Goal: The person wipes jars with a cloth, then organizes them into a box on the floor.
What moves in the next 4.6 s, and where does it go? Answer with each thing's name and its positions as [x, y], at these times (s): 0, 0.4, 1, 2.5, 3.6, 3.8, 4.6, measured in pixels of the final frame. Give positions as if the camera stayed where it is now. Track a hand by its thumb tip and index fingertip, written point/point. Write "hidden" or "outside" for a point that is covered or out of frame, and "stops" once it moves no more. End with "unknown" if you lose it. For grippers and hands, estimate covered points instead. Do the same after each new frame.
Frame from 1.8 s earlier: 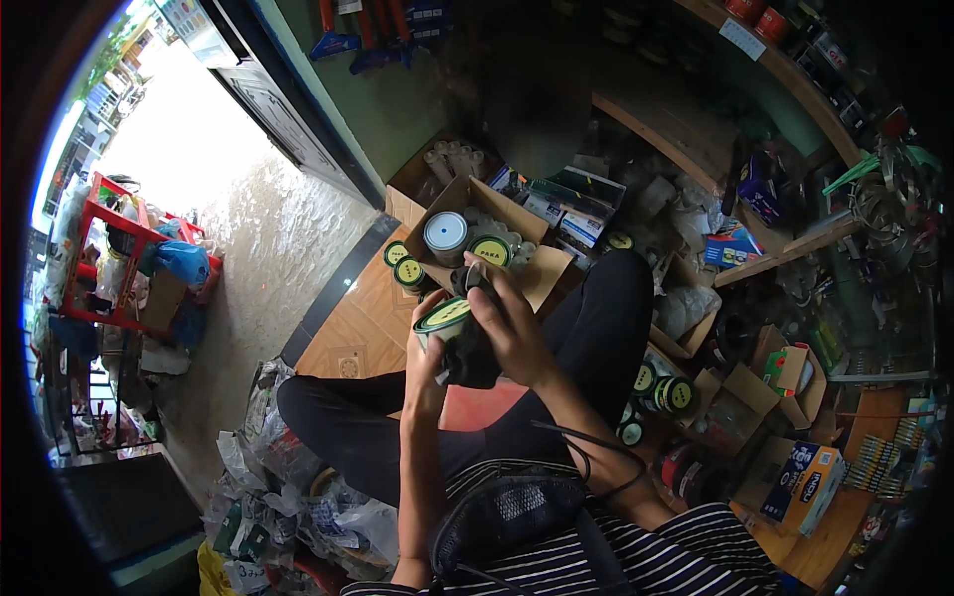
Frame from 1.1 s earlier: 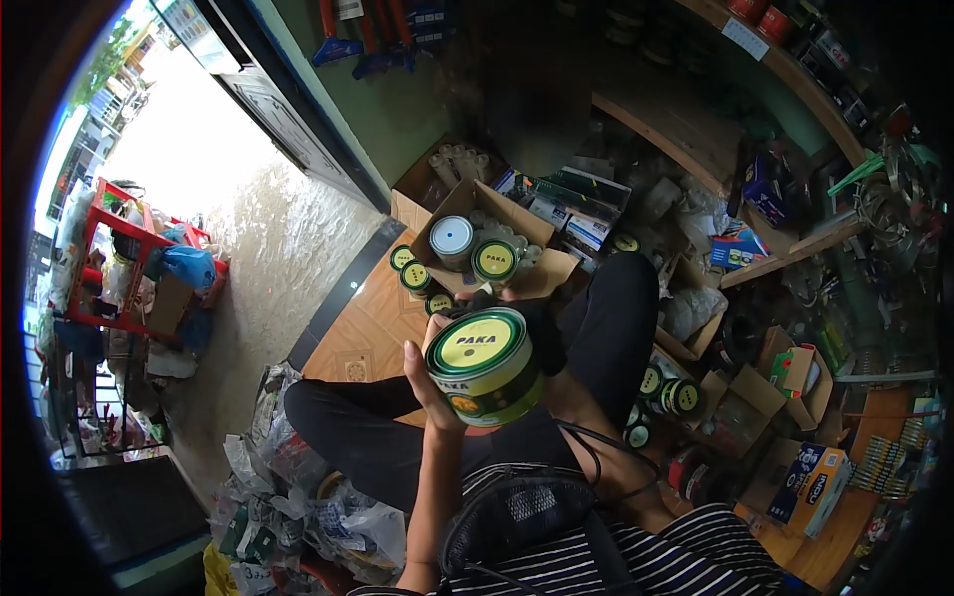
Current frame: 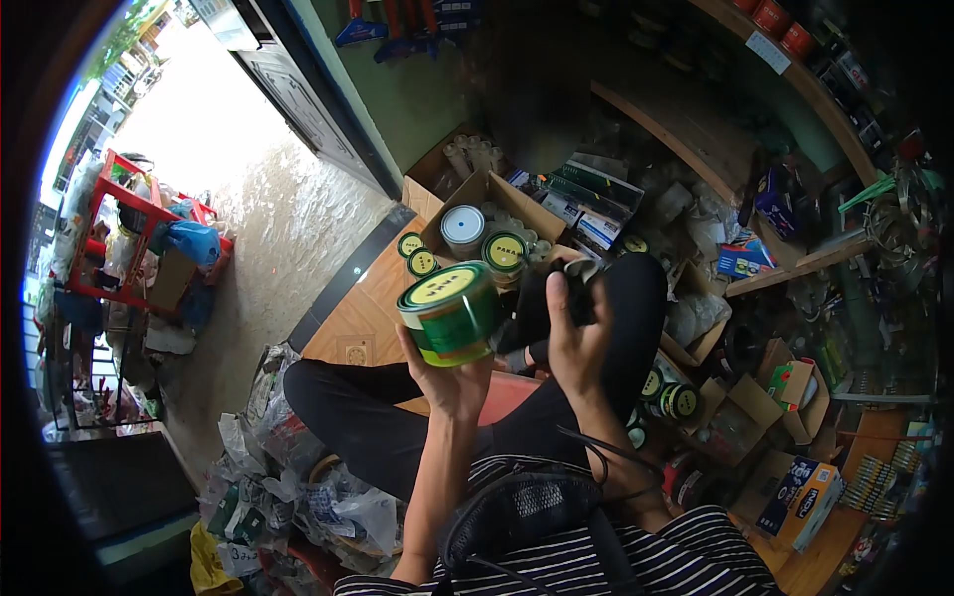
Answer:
green PAKA can with yellow lid: [450, 314] [440, 288] [466, 326] [466, 344] [541, 208] [527, 203] [526, 232]
black cloth: [555, 298] [507, 280] [470, 270] [495, 363] [563, 251] [557, 235] hidden
left hand: [397, 327]/[447, 286] [383, 306]/[430, 262] [418, 313]/[451, 279] [420, 326]/[453, 318] [490, 227]/[500, 227] [466, 255]/[479, 255] [447, 298]/[445, 299]
right hand: [553, 276]/[559, 259] [514, 260]/[519, 247] [468, 286]/[487, 251] [485, 368]/[494, 359] [547, 210]/[548, 209] [534, 206]/[538, 195] [535, 255]/[519, 214]

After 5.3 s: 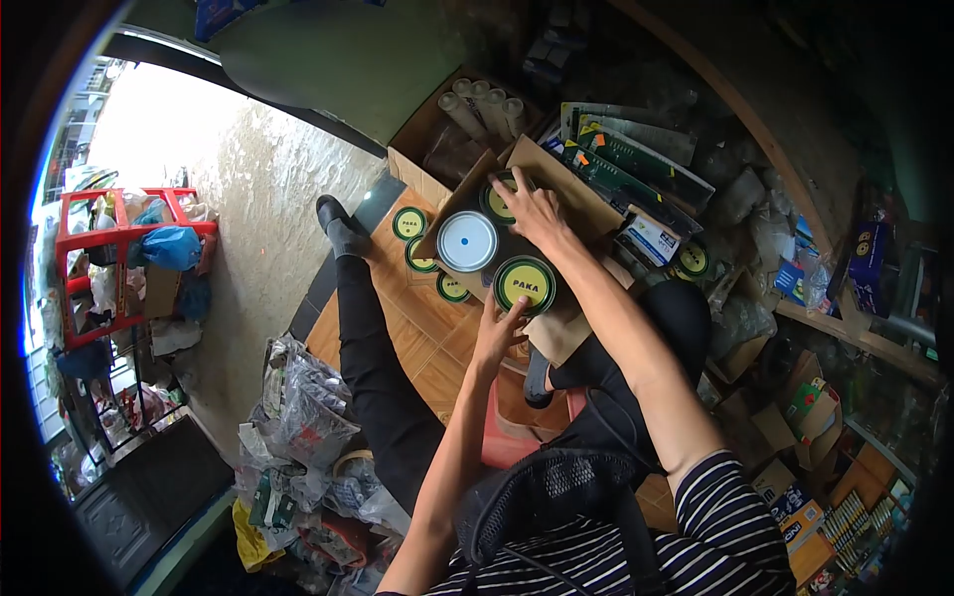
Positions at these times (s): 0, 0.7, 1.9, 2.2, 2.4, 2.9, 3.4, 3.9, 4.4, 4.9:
black cloth: hidden [560, 286] [580, 419] [526, 450] [483, 439] [488, 437] [467, 505] [459, 480] [429, 541] [468, 515]
left hand: [522, 296]/[500, 282] [538, 321]/[516, 293] [559, 495]/[567, 487] [507, 485]/[511, 462] [428, 455]/[454, 439] [480, 435]/[462, 407] [454, 484]/[441, 481] [483, 416]/[472, 368] [297, 589]/[335, 547] [358, 525]/[434, 462]
right hand: [517, 226]/[492, 177] [566, 235]/[559, 239] [539, 377]/[519, 363] [540, 386]/[507, 376] [525, 414]/[489, 416] [497, 457]/[503, 424] [494, 541]/[498, 520] [386, 553]/[380, 539] [594, 484]/[571, 412] [548, 475]/[529, 439]

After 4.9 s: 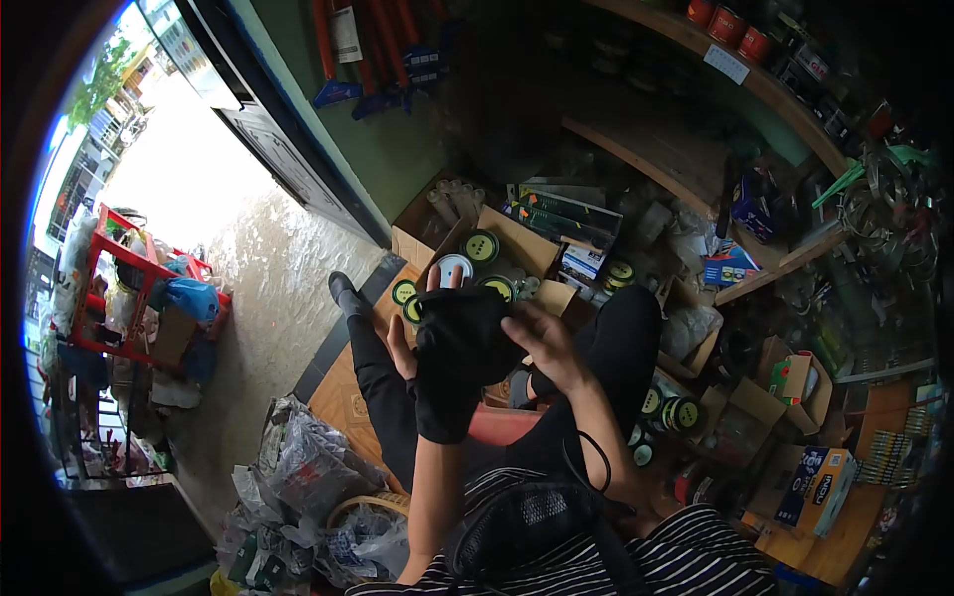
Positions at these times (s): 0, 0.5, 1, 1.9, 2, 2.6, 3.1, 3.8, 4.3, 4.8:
black cloth: [459, 355] [481, 333] [458, 283] [424, 303] [425, 305] [414, 289] [449, 323] [425, 381] [429, 360] [456, 337]
green PAKA can with gold base: hidden hidden hidden [605, 56] [605, 56] [589, 54] [470, 264] [445, 302] [480, 322] [504, 346]
left hand: [385, 317]/[440, 269] [408, 309]/[481, 275] [393, 288]/[446, 251] [379, 303]/[411, 290] [379, 309]/[412, 293] [405, 281]/[410, 277] [428, 267]/[456, 256] [390, 302]/[447, 277] [367, 329]/[424, 298] [440, 337]/[459, 294]
right hand: [511, 317]/[497, 310] [540, 286]/[539, 270] [612, 140]/[626, 135] [594, 44]/[602, 32] [592, 43]/[598, 31] [583, 58]/[615, 41] [461, 265]/[500, 223] [437, 317]/[473, 237] [472, 341]/[508, 263] [509, 353]/[543, 291]

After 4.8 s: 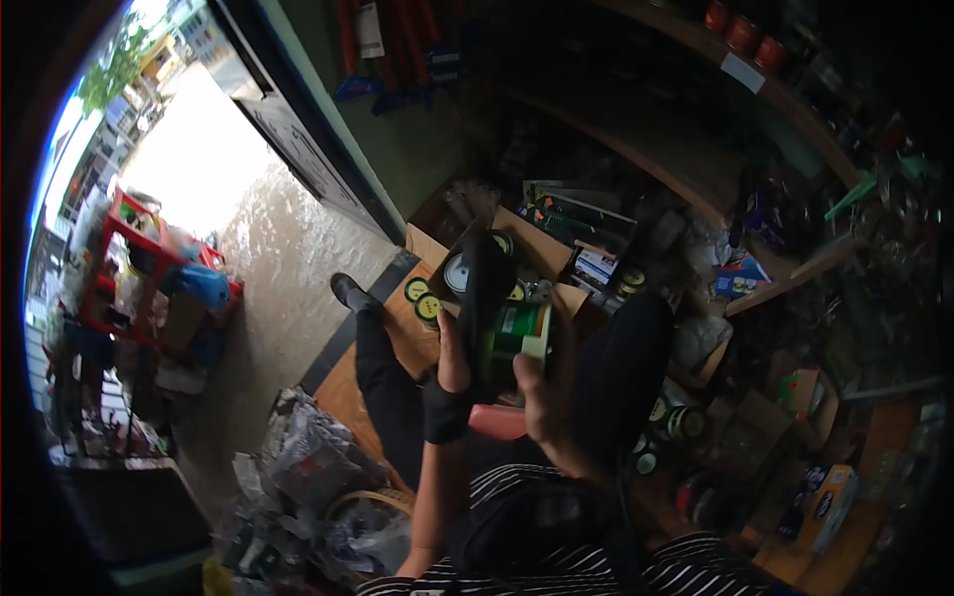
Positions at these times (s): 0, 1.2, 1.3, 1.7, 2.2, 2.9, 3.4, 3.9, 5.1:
black cloth: [468, 331] [433, 344] [415, 349] [402, 312] [446, 345] [484, 379] [471, 371] [441, 355] [486, 361]
green PAKA can with gold base: [516, 343] [526, 371] [530, 369] [552, 319] [530, 334] [556, 323] [537, 325] [516, 347] [559, 320]
left hand: [453, 329]/[473, 289] [461, 346]/[453, 316] [446, 343]/[441, 316] [444, 266]/[443, 245] [474, 314]/[476, 302] [496, 333]/[498, 334] [501, 341]/[497, 340] [476, 336]/[473, 323] [519, 380]/[508, 347]
right hand: [521, 349]/[556, 290] [582, 351]/[528, 333] [590, 348]/[534, 321] [626, 294]/[565, 242] [572, 290]/[525, 281] [599, 331]/[574, 252] [559, 351]/[569, 267] [508, 394]/[536, 275] [561, 333]/[563, 288]

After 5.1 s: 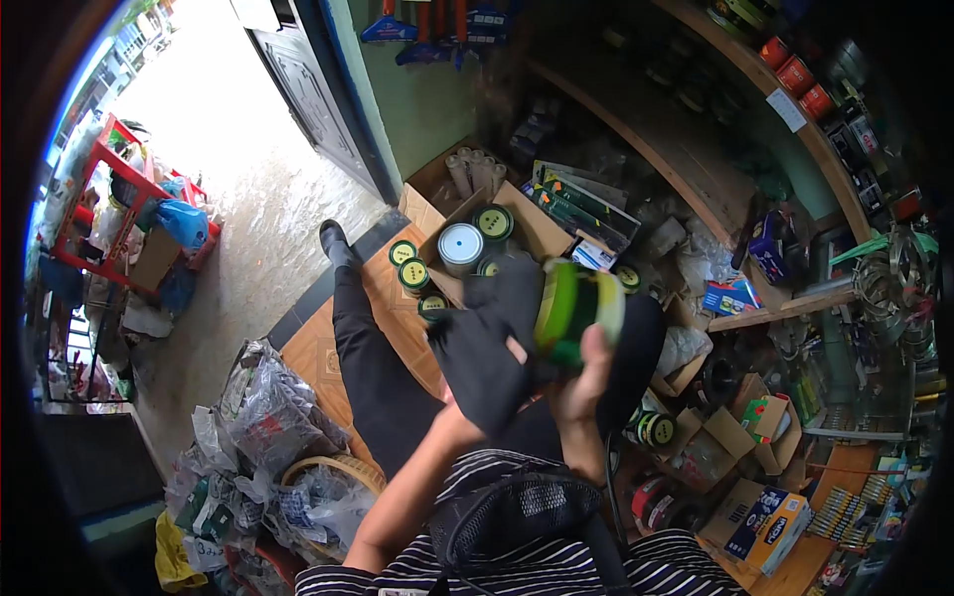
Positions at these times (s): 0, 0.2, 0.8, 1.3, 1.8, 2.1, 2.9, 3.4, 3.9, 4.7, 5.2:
black cloth: [489, 346] [507, 370] [462, 313] [495, 349] [475, 347] [449, 312] [584, 329] [504, 328] [454, 327] [515, 302] [522, 333]
green PAKA can with gold base: [577, 314] [577, 328] [525, 306] [560, 314] [546, 326] [494, 354] [510, 362] [487, 351] [502, 359] [508, 345] [487, 356]
left hand: [521, 370]/[516, 334] [545, 392]/[542, 330] [497, 316]/[476, 277] [515, 323]/[510, 286] [506, 323]/[491, 274] [438, 316]/[477, 301] [461, 319]/[504, 310] [447, 330]/[489, 318] [447, 322]/[494, 306] [465, 314]/[499, 306] [454, 313]/[499, 300]
right hand: [587, 332]/[586, 282] [597, 330]/[561, 302] [603, 358]/[587, 282] [523, 361]/[619, 285] [521, 383]/[607, 296] [598, 316]/[582, 286] [654, 326]/[620, 304] [464, 418]/[476, 395] [556, 343]/[546, 301] [553, 320]/[551, 284] [509, 381]/[539, 298]

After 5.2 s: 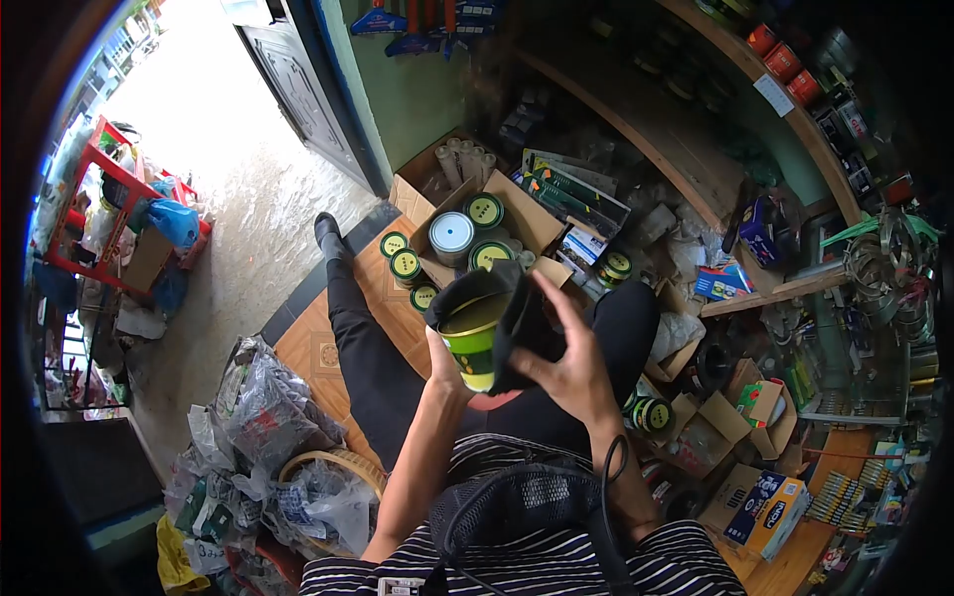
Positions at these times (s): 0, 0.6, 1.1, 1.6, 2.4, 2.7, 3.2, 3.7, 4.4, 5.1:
black cloth: [514, 313] [529, 301] [467, 335] [494, 305] [547, 326] [528, 345] [522, 345] [530, 335] [535, 357] [559, 347]
green PAKA can with gold base: [480, 337] [503, 321] [460, 322] [480, 306] [507, 329] [491, 315] [486, 324] [492, 320] [506, 317] [526, 316]
left hand: [447, 296]/[491, 282] [452, 306]/[493, 275] [412, 309]/[444, 286] [469, 310]/[463, 285] [455, 287]/[482, 276] [440, 285]/[465, 275] [429, 284]/[465, 285] [437, 264]/[474, 270] [480, 300]/[477, 279] [561, 341]/[492, 263]
right hand: [503, 359]/[531, 277] [532, 299]/[520, 280] [453, 374]/[509, 293] [460, 346]/[536, 268] [543, 273]/[507, 259] [548, 292]/[525, 264] [540, 284]/[512, 270] [549, 271]/[509, 265] [572, 283]/[530, 272] [594, 289]/[548, 263]

